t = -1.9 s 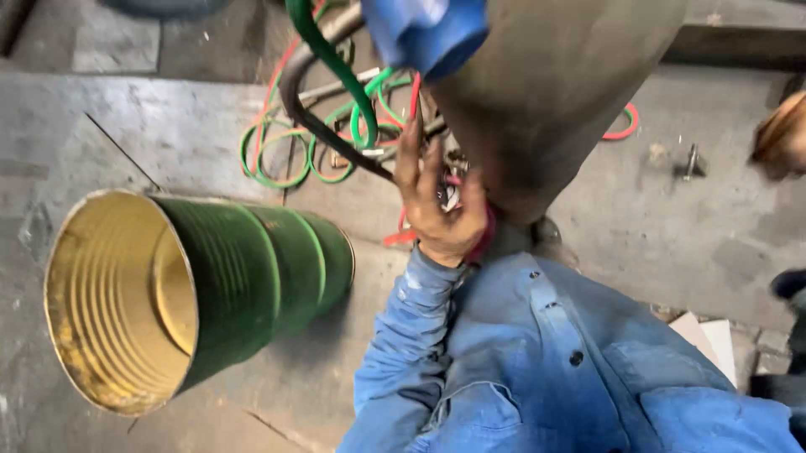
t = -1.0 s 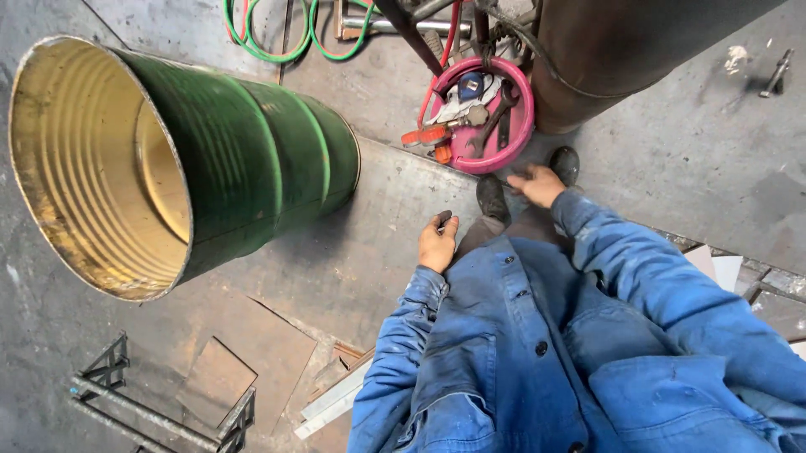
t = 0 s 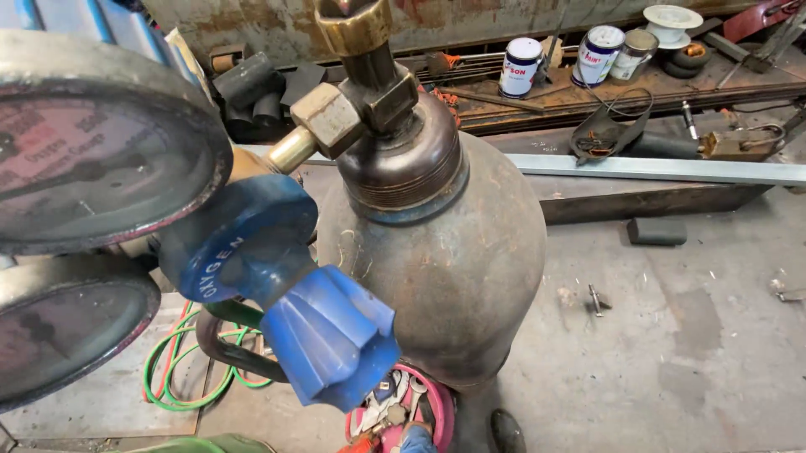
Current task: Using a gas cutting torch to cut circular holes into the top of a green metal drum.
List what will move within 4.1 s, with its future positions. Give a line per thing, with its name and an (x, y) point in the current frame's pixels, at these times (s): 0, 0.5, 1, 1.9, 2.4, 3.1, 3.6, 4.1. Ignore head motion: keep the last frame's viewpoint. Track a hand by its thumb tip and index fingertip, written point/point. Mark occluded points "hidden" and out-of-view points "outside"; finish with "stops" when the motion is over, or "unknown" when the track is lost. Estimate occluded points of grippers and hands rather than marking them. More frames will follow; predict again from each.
flat metal valve wrench: (329, 326) (329, 326) (329, 326) hidden hidden outside outside outside

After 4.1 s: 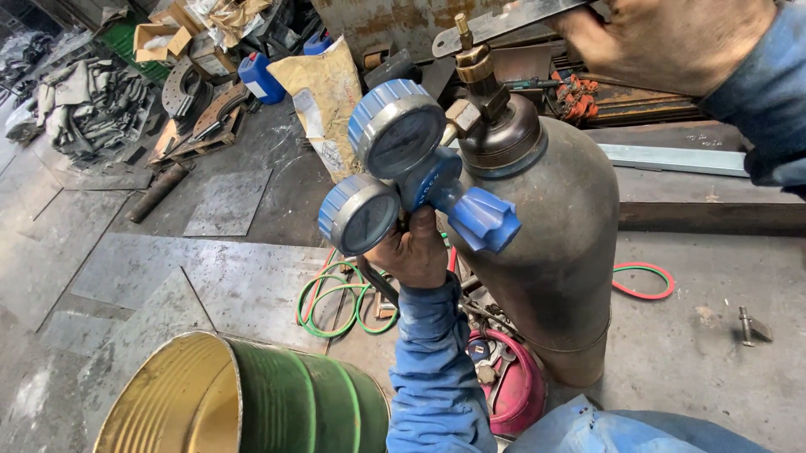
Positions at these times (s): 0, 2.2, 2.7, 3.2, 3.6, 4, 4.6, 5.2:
green metal drum: (239, 400) (239, 400) (239, 400) (239, 400) (239, 400) (237, 327) (265, 375) (304, 352)
flat metal valve wrench: (506, 20) hidden hidden (495, 358) (505, 323) hidden hidden hidden
left hand: (421, 206)/(395, 171) (480, 169)/(461, 170) unknown

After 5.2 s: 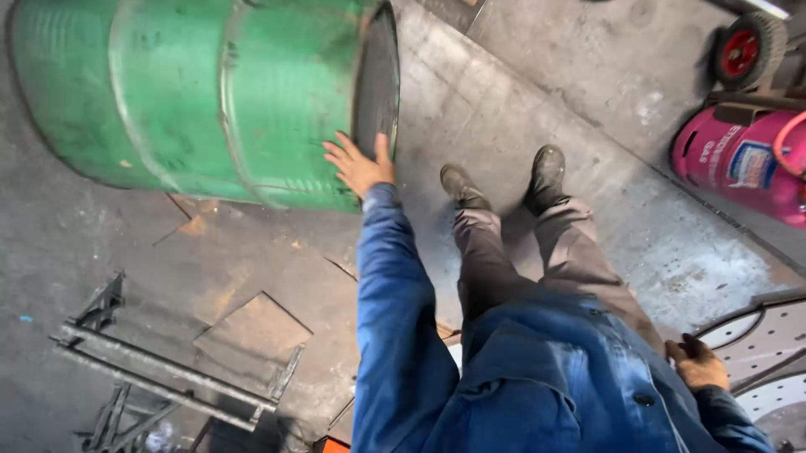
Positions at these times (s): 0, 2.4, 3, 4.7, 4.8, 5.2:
green metal drum: (208, 101) (189, 119) stops
right hand: (666, 342)/(679, 337) outside outside unknown

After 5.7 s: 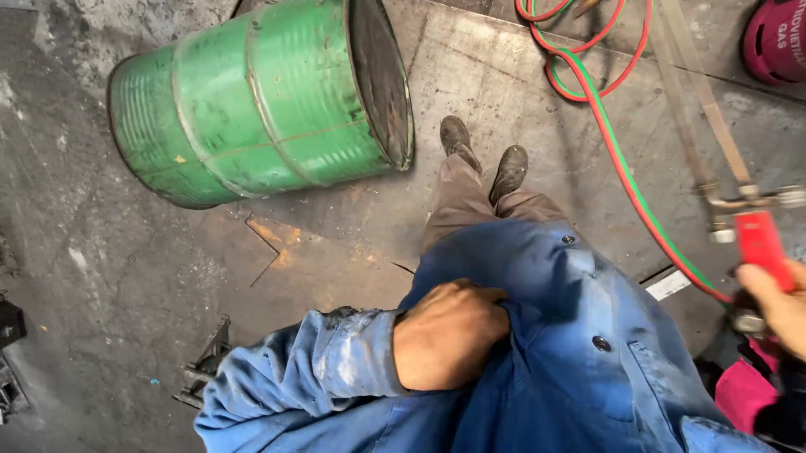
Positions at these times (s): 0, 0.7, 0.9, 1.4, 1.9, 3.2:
red-handled gas cutting torch: (737, 189) (543, 184) (491, 196) (469, 191) (377, 267) (427, 280)
red and green twin gas hose: (592, 88) (534, 100) (518, 109) (498, 118) (466, 151) (767, 224)
left hand: (486, 343)/(482, 335) (359, 359)/(357, 339) (373, 355)/(370, 341) (329, 377)/(324, 359) (351, 359)/(348, 352) (360, 281)/(366, 270)
right hand: (746, 287)/(738, 279) (552, 248)/(561, 232) (514, 241)/(525, 227) (490, 233)/(500, 223) (429, 284)/(424, 249) (516, 388)/(515, 353)

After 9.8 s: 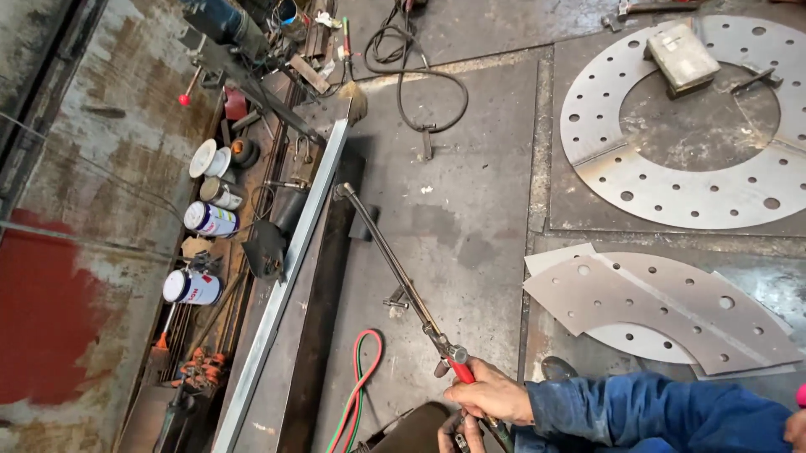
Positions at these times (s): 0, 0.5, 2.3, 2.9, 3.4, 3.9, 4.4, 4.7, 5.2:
red-handled gas cutting torch: (422, 315) (449, 316) (342, 436) outside outside outside outside outside outside
red and green twin gas hose: (359, 384) (353, 378) (323, 357) outside outside outside outside outside outside
small lighter: (461, 442) (470, 436) hidden outside outside outside outside outside outside
left hand: (470, 418)/(464, 415) (478, 411)/(475, 411) (462, 442)/(443, 444) outside outside outside outside outside outside
right hand: (450, 396)/(439, 376) (459, 381)/(446, 364) (409, 393)/(379, 377) outside outside outside outside outside outside

